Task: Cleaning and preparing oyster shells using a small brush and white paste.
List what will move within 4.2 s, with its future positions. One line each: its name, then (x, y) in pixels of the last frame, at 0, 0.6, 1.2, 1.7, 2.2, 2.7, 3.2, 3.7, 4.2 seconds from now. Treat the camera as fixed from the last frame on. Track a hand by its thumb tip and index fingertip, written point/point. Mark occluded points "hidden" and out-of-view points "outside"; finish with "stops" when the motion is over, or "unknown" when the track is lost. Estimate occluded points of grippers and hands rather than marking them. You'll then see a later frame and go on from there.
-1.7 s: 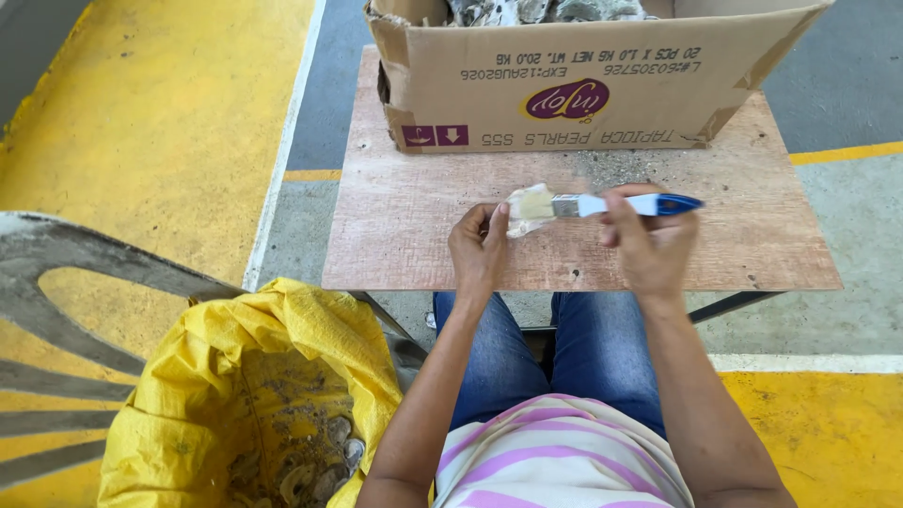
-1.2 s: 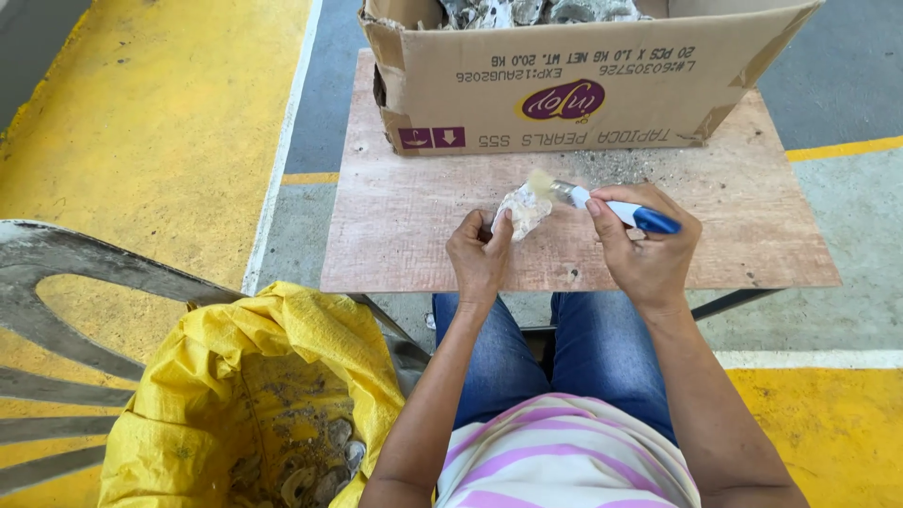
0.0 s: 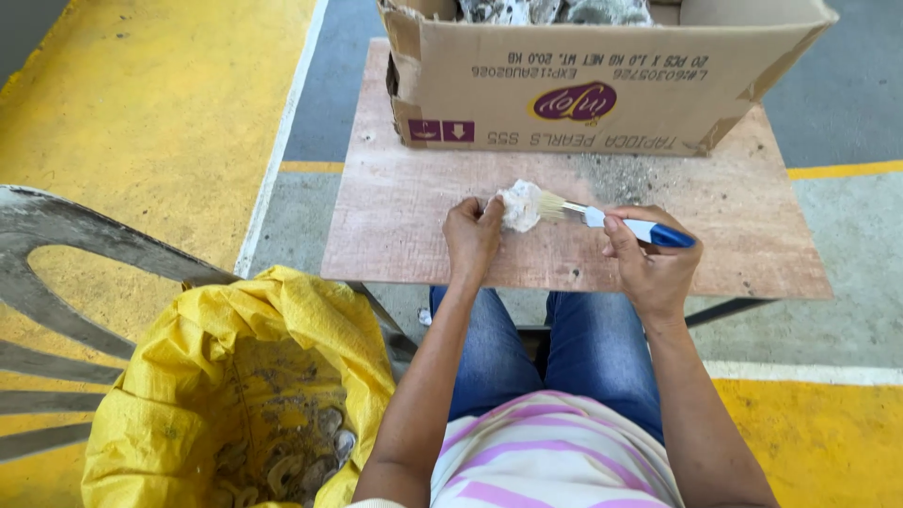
small brush with blue and white handle: (614, 222) (624, 215) (614, 220) (597, 209) (643, 194) (587, 224) (640, 204) (681, 229) (683, 229)
white oyster shell: (519, 205) (511, 199) (495, 188) (521, 219) (542, 226) (542, 234) (546, 240) (531, 148) outside
left hand: (497, 196)/(493, 223) (484, 193)/(487, 210) (465, 185)/(470, 204) (503, 219)/(503, 236) (531, 255)/(527, 244) (534, 269)/(534, 254) (529, 272)/(532, 257) (524, 175)/(513, 170) outside
right hand: (602, 219)/(602, 212) (612, 211)/(613, 206) (627, 205)/(625, 205) (604, 202)/(603, 199) (641, 185)/(640, 185) (592, 210)/(593, 211) (630, 191)/(630, 195) (694, 221)/(692, 222) (694, 222)/(690, 223)

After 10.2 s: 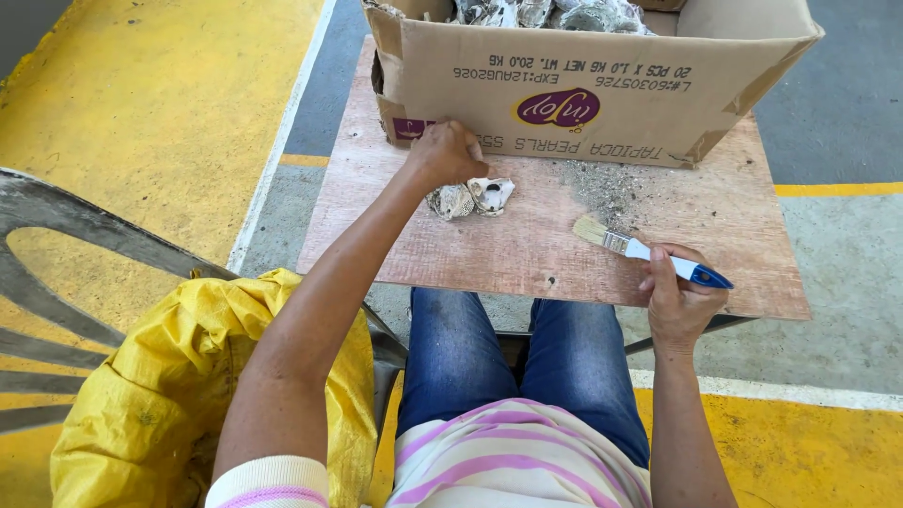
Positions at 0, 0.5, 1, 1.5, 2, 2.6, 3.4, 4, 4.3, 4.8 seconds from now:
small brush with blue and white handle: (649, 253) (644, 256) (642, 256) (639, 257) (626, 234) (563, 224) (562, 222) (557, 226) (556, 226) (550, 232)
white oyster shell with dark spot: (491, 195) (491, 195) (498, 198) (505, 201) (510, 233) (505, 239) (507, 237) stops
left hand: (487, 180)/(472, 168) (498, 217)/(481, 164) (503, 223)/(515, 223) (505, 226)/(506, 206) (516, 261)/(487, 200) (514, 259)/(479, 210) (518, 261)/(481, 215) stops
right hand: (658, 250)/(656, 249) (653, 255)/(651, 252) (651, 254)/(650, 252) (647, 253)/(646, 251) (641, 226)/(636, 226) (557, 213)/(560, 212) (558, 219)/(561, 219) (554, 223)/(557, 220) stops

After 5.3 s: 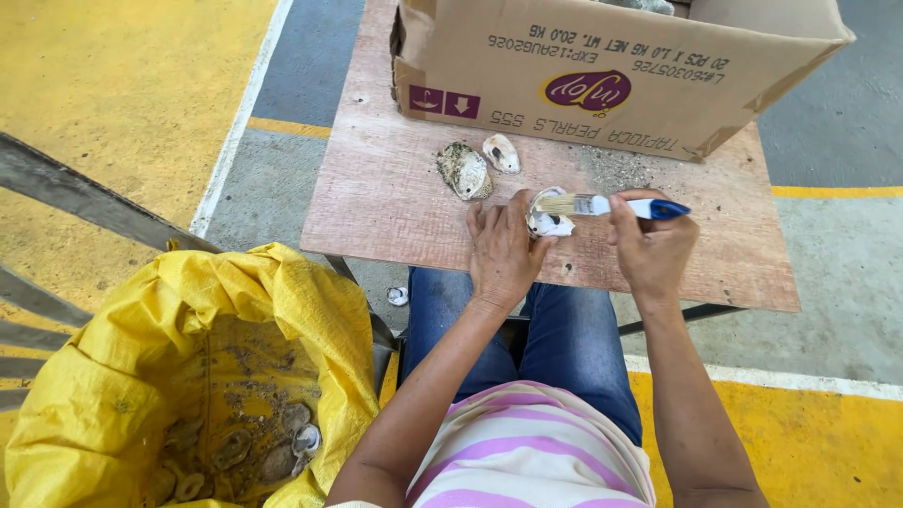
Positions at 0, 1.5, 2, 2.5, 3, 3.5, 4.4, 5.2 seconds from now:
small brush with blue and white handle: (612, 206) (601, 216) (616, 222) (646, 215) (614, 229) (632, 209) (614, 187) (608, 204)
right hand: (616, 203)/(614, 205) (613, 205)/(610, 207) (614, 213)/(611, 215) (635, 210)/(632, 211) (620, 219)/(616, 220) (624, 205)/(622, 206) (608, 187)/(609, 188) (615, 188)/(615, 194)

